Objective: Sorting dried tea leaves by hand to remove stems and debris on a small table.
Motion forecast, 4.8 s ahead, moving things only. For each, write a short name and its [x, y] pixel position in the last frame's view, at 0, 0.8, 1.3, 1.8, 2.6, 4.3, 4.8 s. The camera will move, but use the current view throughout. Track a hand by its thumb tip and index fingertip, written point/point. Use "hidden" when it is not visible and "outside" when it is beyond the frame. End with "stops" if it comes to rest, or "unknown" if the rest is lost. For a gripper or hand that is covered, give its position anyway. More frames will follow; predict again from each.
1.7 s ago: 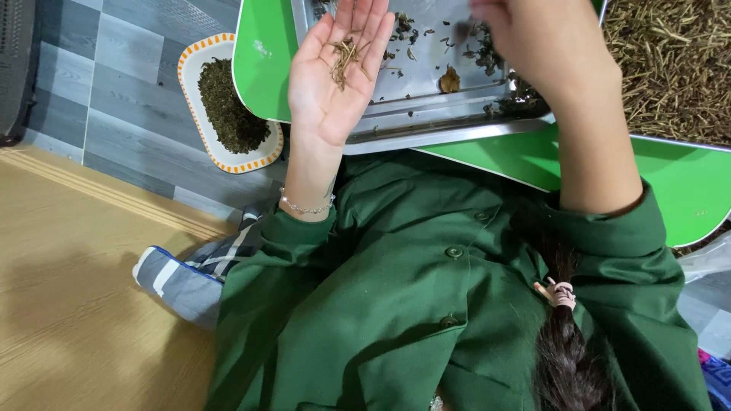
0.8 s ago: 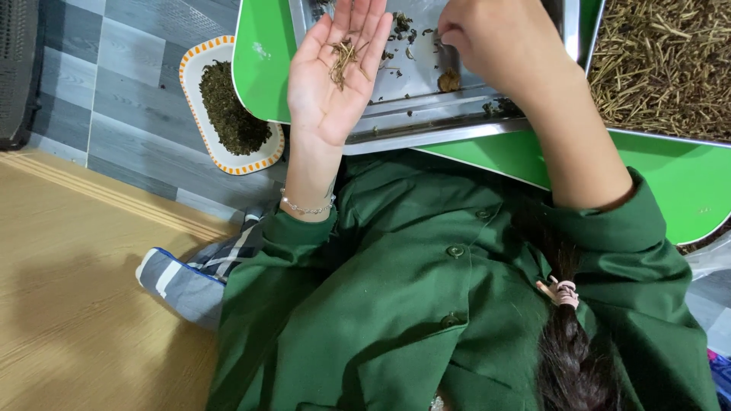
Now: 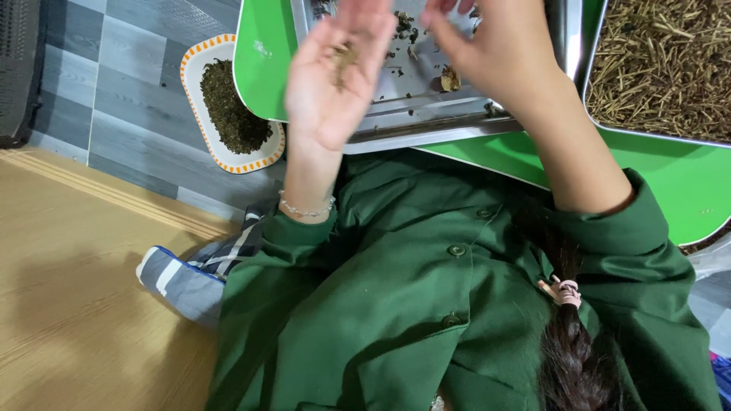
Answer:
small bunch of dried tea stems: [343, 62] [355, 67] [331, 64] [344, 69] [330, 67] [332, 68] [328, 60]
left hand: [326, 19]/[347, 1] [339, 26]/outside [311, 22]/outside [327, 28]/outside [308, 24]/outside [310, 27]/[326, 6] [303, 19]/outside
right hand: [431, 34]/[430, 24] [403, 56]/[406, 39] [408, 42]/[410, 37] [382, 58]/[375, 33] [431, 26]/[422, 15] unknown

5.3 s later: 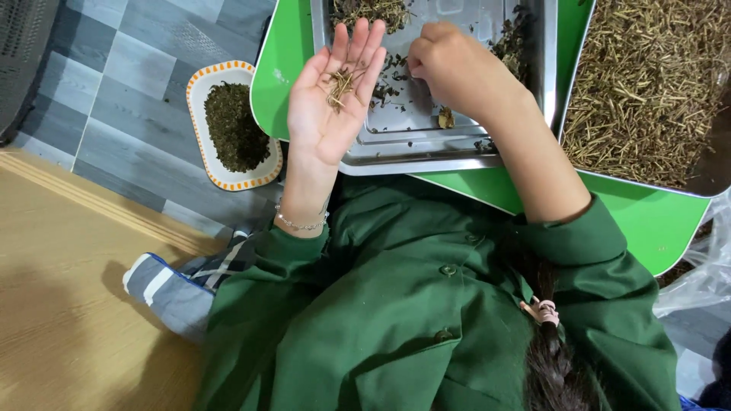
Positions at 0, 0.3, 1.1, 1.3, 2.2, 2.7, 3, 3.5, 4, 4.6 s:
left hand: [325, 48]/[341, 29] [330, 53]/[354, 28] [319, 52]/[339, 23] [325, 53]/[355, 25] [310, 49]/[331, 19] [315, 48]/[337, 21] [339, 57]/[375, 33] [310, 45]/[338, 13] stops
right hand: [418, 71]/[420, 68] [407, 66]/[403, 56] [420, 57]/[418, 53] [405, 55]/[403, 46] [404, 89]/[401, 86] [408, 85]/[405, 74] [369, 82]/[376, 67] [411, 93]/[412, 86] [414, 93]/[421, 90] [419, 83]/[425, 76]

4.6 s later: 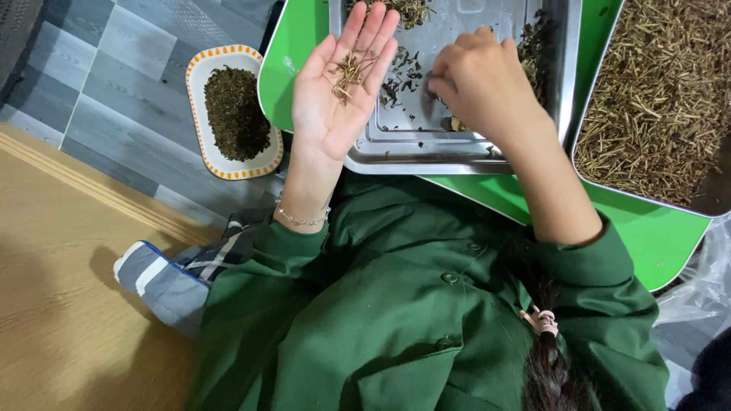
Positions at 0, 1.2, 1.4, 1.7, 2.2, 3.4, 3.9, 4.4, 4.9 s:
right hand: [438, 83]/[445, 77] [384, 76]/[386, 62] [398, 45]/[398, 24] [399, 99]/[404, 92] [437, 96]/[432, 88] [450, 78]/[443, 71] [406, 72]/[415, 64] [400, 89]/[389, 67] [415, 64]/[408, 42]

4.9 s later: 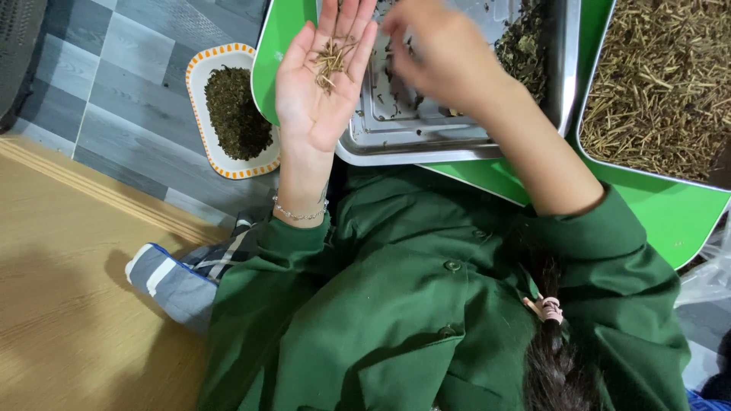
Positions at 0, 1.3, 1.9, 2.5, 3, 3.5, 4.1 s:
small bunch of dried tea stems: [330, 63] [320, 61] [320, 62] [327, 67] [289, 61] [297, 63] [301, 60]
left hand: [311, 26]/[330, 1] [299, 23]/outside [301, 26]/[319, 1] [312, 29]/[335, 4] [267, 25]/outside [275, 26]/outside [282, 26]/outside
right hand: [400, 50]/[389, 28] [385, 93]/[389, 87] [409, 96]/[397, 95] [361, 79]/[349, 68] [367, 66]/[362, 56] [364, 63]/[360, 50] [355, 43]/[360, 45]

